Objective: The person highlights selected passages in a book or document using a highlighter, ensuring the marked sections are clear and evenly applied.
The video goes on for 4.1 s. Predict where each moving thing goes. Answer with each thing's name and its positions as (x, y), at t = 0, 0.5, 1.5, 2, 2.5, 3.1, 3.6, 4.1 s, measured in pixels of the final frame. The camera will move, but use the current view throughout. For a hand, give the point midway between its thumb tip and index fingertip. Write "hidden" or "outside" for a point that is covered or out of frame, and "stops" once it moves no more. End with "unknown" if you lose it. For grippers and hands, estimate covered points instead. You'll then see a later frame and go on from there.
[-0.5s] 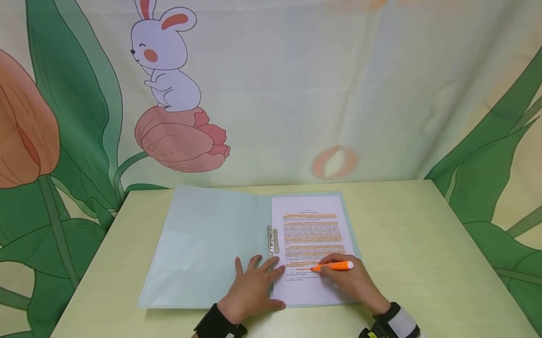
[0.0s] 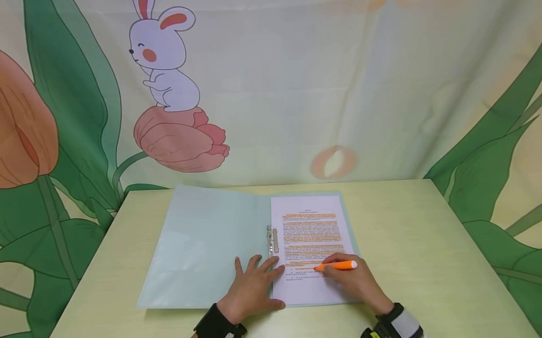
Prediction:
orange highlighter: (337, 266) (342, 266) (351, 266) (354, 266) (360, 266) (365, 267) (367, 261) (347, 253)
right hand: (311, 256) (315, 256) (323, 255) (326, 255) (330, 255) (335, 255) (336, 248) (318, 242)

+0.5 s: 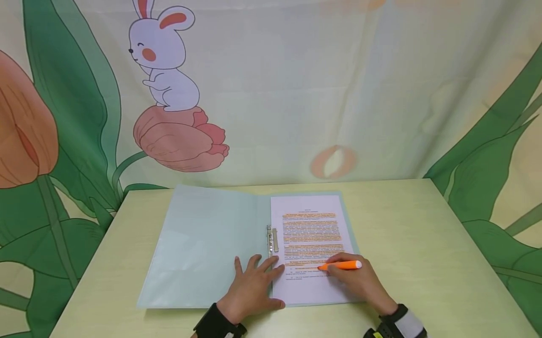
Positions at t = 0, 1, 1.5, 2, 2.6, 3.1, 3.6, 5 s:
orange highlighter: (341, 266) (350, 266) (354, 266) (359, 266) (365, 266) (367, 260) (347, 253) (317, 268)
right hand: (315, 255) (323, 255) (326, 255) (330, 254) (335, 254) (336, 248) (318, 242) (294, 258)

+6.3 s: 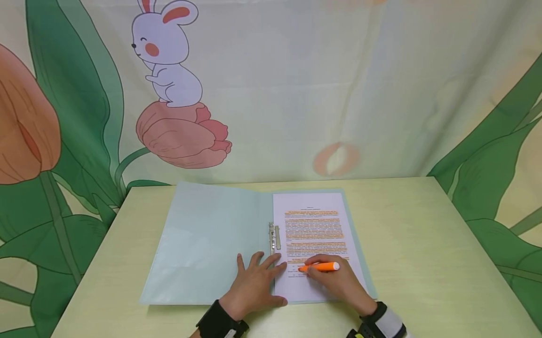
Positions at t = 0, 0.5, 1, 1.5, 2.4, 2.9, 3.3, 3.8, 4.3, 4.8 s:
orange highlighter: (321, 268) (325, 267) (331, 268) (338, 266) (347, 267) (353, 268) (358, 268) (365, 268) (370, 268) (376, 268)
right hand: (297, 257) (301, 257) (306, 257) (311, 256) (319, 256) (324, 256) (327, 255) (333, 255) (338, 255) (342, 255)

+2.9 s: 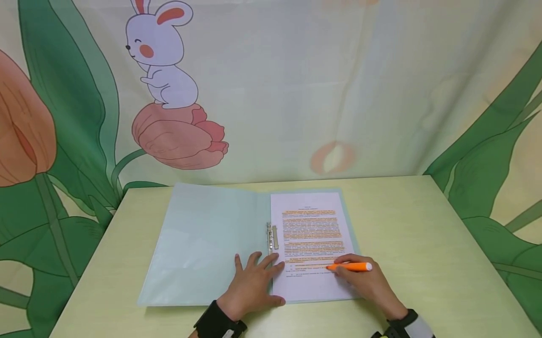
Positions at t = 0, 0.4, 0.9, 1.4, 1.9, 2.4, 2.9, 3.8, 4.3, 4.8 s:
orange highlighter: (351, 267) (355, 267) (362, 267) (367, 267) (373, 267) (374, 267) (379, 261) (327, 259) (313, 269) (305, 270)
right hand: (322, 255) (325, 255) (331, 254) (336, 254) (340, 255) (342, 254) (346, 246) (301, 249) (290, 258) (284, 259)

